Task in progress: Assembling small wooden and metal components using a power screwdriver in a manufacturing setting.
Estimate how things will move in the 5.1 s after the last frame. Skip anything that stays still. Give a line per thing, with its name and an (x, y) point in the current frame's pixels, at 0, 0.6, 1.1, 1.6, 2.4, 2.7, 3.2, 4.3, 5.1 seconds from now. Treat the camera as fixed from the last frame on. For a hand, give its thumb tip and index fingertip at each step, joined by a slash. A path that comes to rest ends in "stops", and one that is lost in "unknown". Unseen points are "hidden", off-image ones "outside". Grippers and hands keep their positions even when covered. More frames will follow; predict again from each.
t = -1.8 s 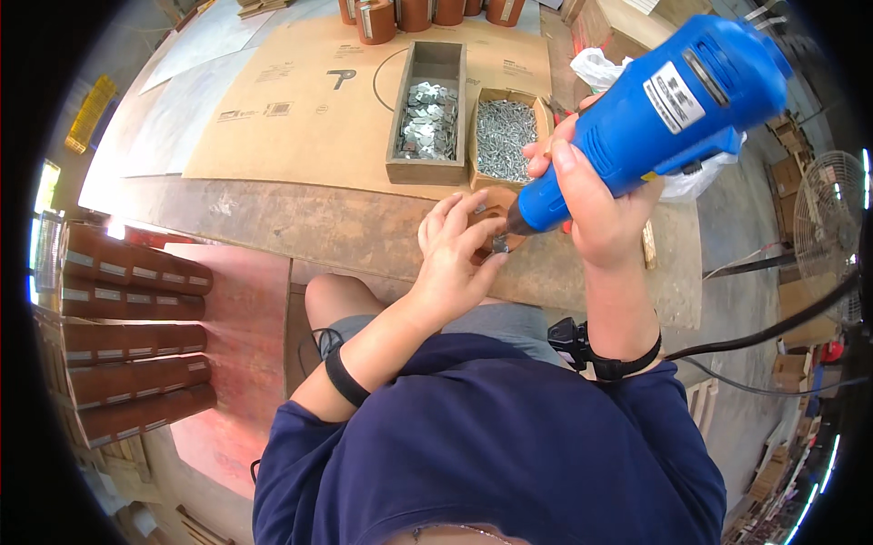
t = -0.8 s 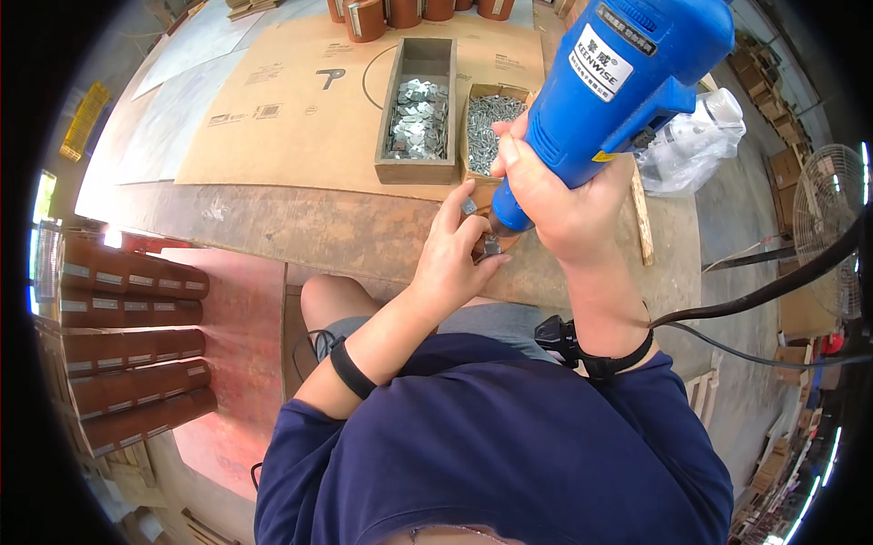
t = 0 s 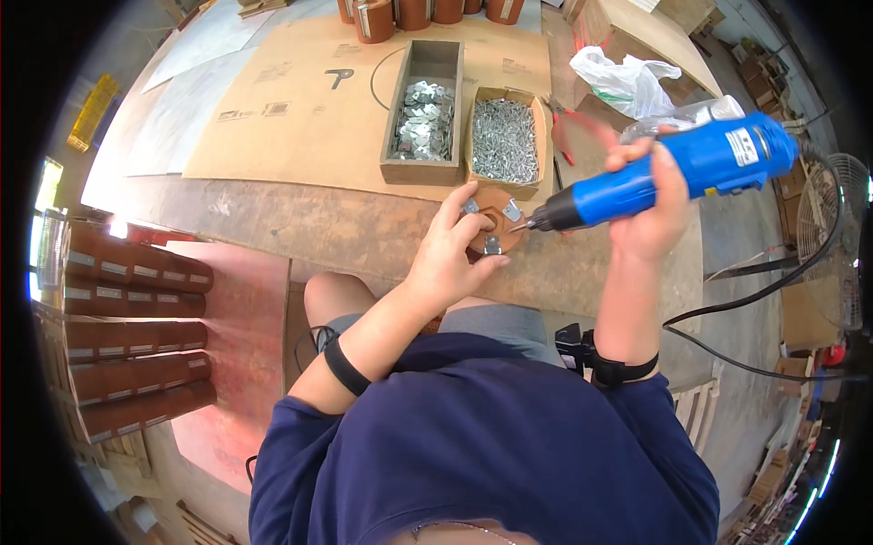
blue electric screwdriver: (668, 173) (640, 220) (625, 235) (622, 240) (624, 237) (625, 239) (623, 243) (628, 258) (625, 254)
brown wooden cylinder with metal strips: (492, 222) (491, 221) (490, 232) (484, 226) (484, 225) (486, 234) (342, 103) (386, 38) (380, 39)
brown wooden cylinder with metal strips: (375, 20) (375, 20) (375, 20) (375, 20) (375, 20) (375, 20) (375, 20) (375, 20) (338, 34)
left hand: (499, 260)/(488, 228) (485, 259)/(489, 219) (518, 221)/(512, 189) (457, 182)/(465, 174) (479, 269)/(476, 211) (477, 271)/(483, 235) (345, 134)/(332, 97) (373, 24)/(359, 11) (329, 40)/(327, 30)
right hand: (657, 152)/(660, 128) (644, 197)/(642, 199) (638, 216)/(635, 217) (638, 220)/(634, 219) (640, 217)/(636, 217) (637, 223)/(632, 223) (636, 229)/(630, 229) (637, 251)/(631, 243) (633, 249)/(630, 241)

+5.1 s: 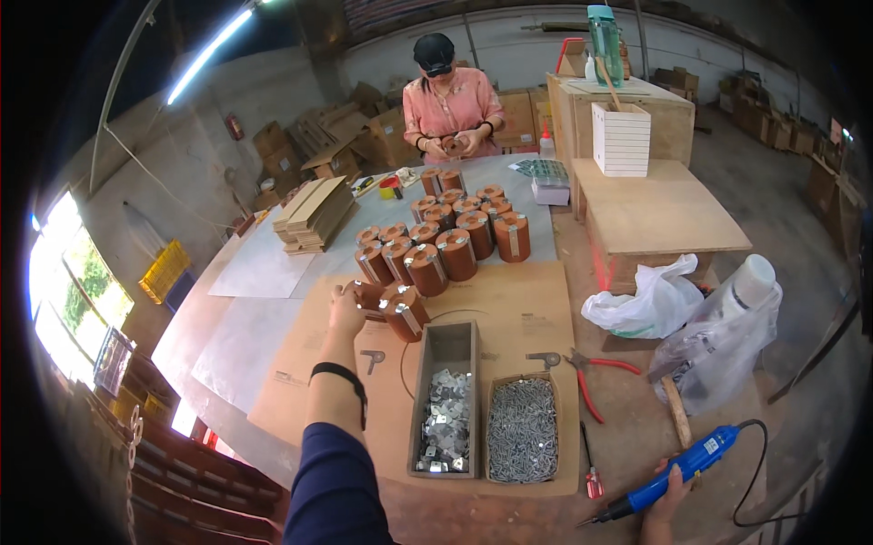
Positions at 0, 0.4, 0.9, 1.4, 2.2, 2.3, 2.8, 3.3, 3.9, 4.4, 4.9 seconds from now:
brown wooden cylinder with metal strips: (404, 312) (404, 312) (408, 301) (402, 293) stops
brown wooden cylinder with metal strips: (370, 300) (356, 345) (354, 340) (368, 349) (347, 378) (346, 403) (507, 537) (501, 520) stops
left hand: (362, 310)/(358, 298) (343, 357)/(344, 340) (430, 321)/(418, 327) (374, 314)/(361, 301) (349, 397)/(329, 378) (343, 428)/(322, 407) outside (475, 510)/(493, 493) (453, 426)/(448, 414) (493, 507)/(489, 504) (496, 530)/(500, 529)
right hand: (678, 469)/(678, 456) (681, 467)/(678, 455) (681, 468)/(680, 455) (678, 466)/(678, 455) (676, 454)/(679, 443) (677, 453)/(680, 443) (679, 441)/(678, 435) stops

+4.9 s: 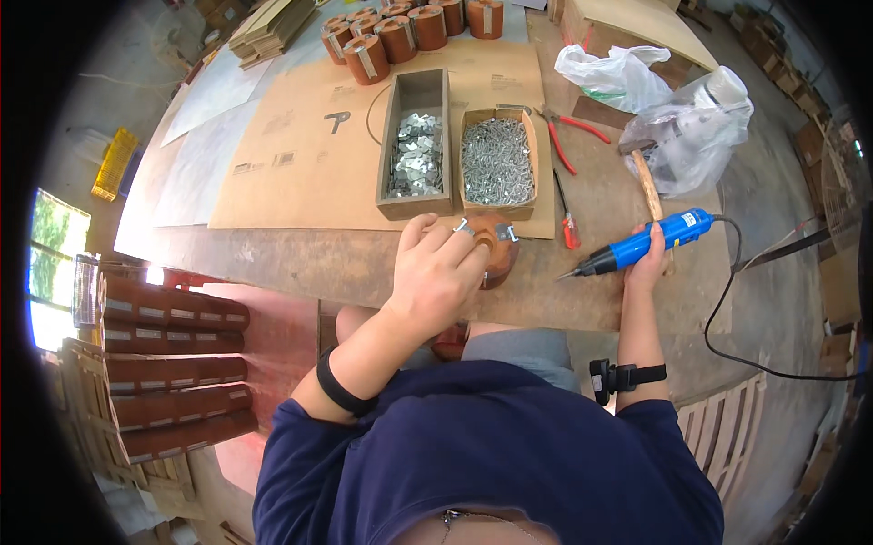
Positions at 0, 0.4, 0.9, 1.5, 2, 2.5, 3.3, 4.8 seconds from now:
blue electric screwdriver: (642, 244) (644, 244) (645, 244) (644, 243) (644, 243) (645, 243) (644, 241) (669, 181)
small silver metal plate: hidden (480, 264) (491, 271) (491, 277) (491, 277) (491, 276) (491, 276) hidden
left hand: (477, 261)/(482, 255) (481, 272)/(482, 244) (491, 292)/(492, 253) (489, 291)/(488, 263) (487, 288)/(489, 263) (503, 241)/(495, 190) (495, 169)/(491, 161) (490, 274)/(496, 264)
right hand: (655, 225)/(653, 223) (657, 224)/(653, 224) (658, 224)/(653, 223) (659, 224)/(653, 223) (659, 224)/(654, 223) (660, 224)/(656, 224) (661, 221)/(653, 220) (604, 187)/(622, 105)

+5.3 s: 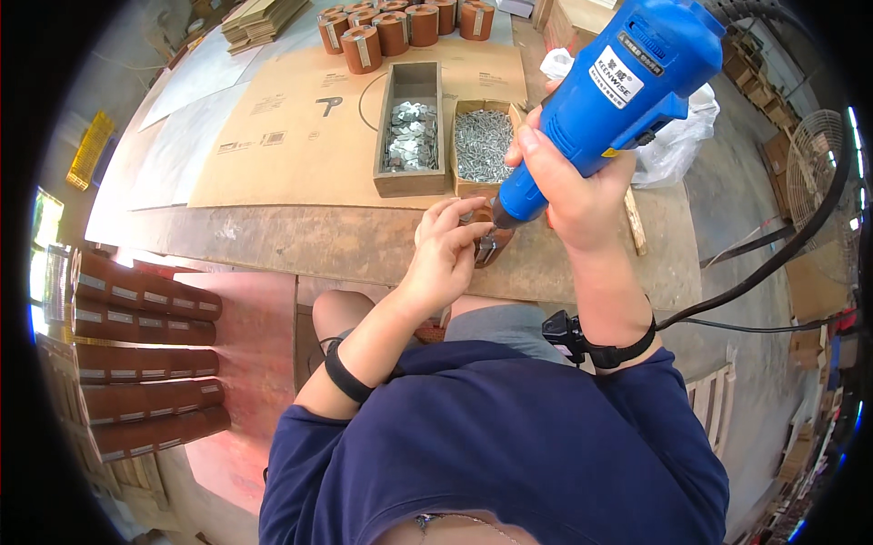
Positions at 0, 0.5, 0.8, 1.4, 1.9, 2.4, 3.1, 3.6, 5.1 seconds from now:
blue electric screwdriver: (607, 102) (578, 98) (559, 93) (551, 88) (608, 106) (631, 164) (600, 206) stops
left hand: (465, 246)/(489, 230) (487, 256)/(484, 222) (492, 258)/(482, 224) (491, 256)/(480, 227) (492, 257)/(479, 231) (483, 257)/(482, 229) (474, 255)/(474, 225) (471, 249)/(465, 221) (490, 272)/(486, 217)
right hand: (524, 138)/(547, 86) (506, 140)/(515, 107) (493, 131)/(501, 115) (491, 125)/(496, 117) (558, 114)/(566, 81) (613, 149)/(620, 148) (592, 207)/(611, 197) (537, 229)/(545, 207) (512, 237)/(511, 231)

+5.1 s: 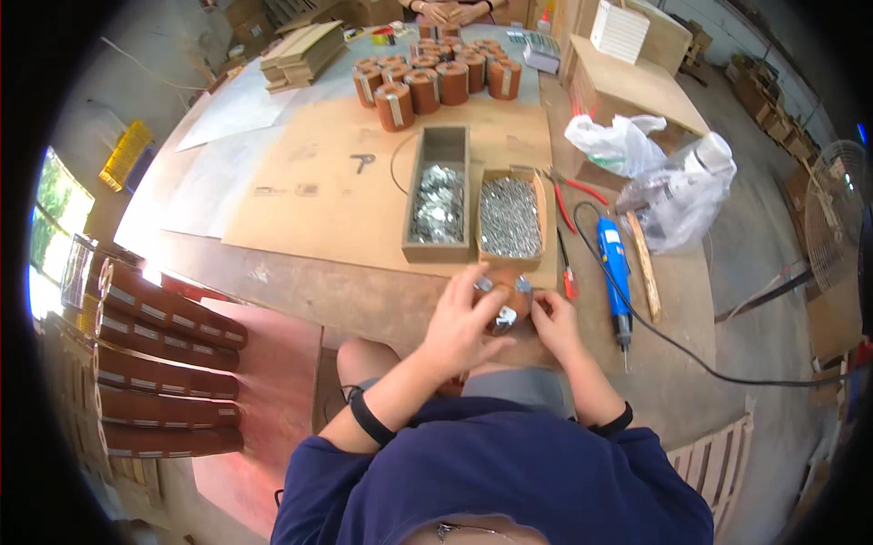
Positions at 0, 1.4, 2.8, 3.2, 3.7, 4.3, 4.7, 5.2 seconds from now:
blue electric screwdriver: (615, 277) (615, 277) (615, 277) (615, 277) (615, 277) (615, 277) (617, 264) (605, 258)
brown wooden cylinder with metal strips: (503, 302) (503, 123) (478, 93) stops
brown wooden cylinder with metal strips: hidden hidden (116, 292) (120, 290) (244, 260) (471, 307) (477, 310) (488, 309)
left hand: (506, 340)/(504, 290) (357, 270)/(337, 252) (157, 284)/(135, 279) (133, 282)/(113, 279) (269, 292)/(243, 262) (480, 343)/(470, 307) (481, 347)/(449, 283) (493, 346)/(459, 285)
right hand: (531, 304)/(530, 298) (493, 125)/(521, 104) (447, 317)/(455, 318) (445, 322)/(454, 323) (439, 320)/(447, 320) (581, 283)/(587, 280) (609, 284)/(627, 265) (598, 273)/(622, 252)

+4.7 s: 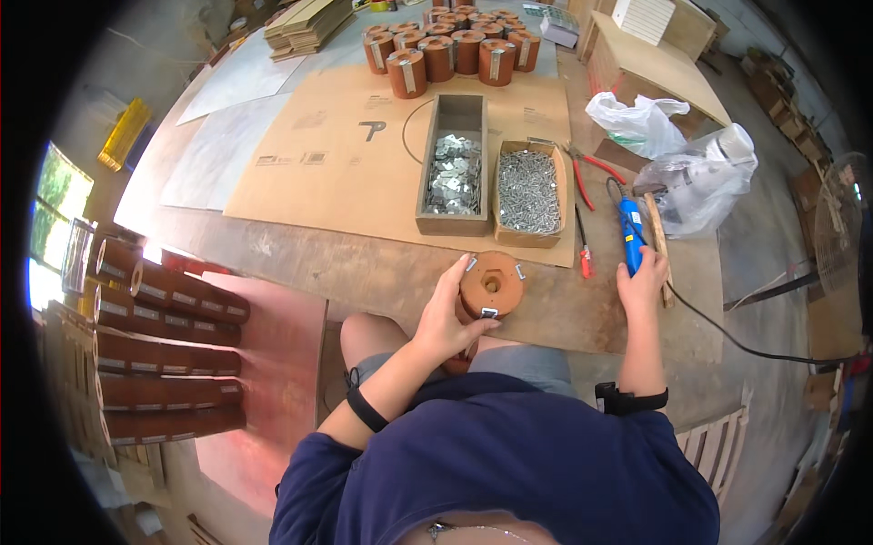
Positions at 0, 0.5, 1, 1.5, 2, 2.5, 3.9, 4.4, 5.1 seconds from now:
left hand: (494, 325)/(464, 257) (507, 323)/(475, 260) (511, 324)/(509, 266) (494, 242)/(482, 204) (462, 191)/(458, 185) (476, 184)/(482, 180) (504, 304)/(510, 298) (505, 319)/(506, 292) (504, 313)/(505, 283)
right hand: (624, 265)/(642, 247) (612, 253)/(637, 233) (613, 252)/(636, 234) (615, 254)/(638, 234) (621, 250)/(639, 229) (622, 244)/(641, 224) (613, 252)/(635, 234) stops

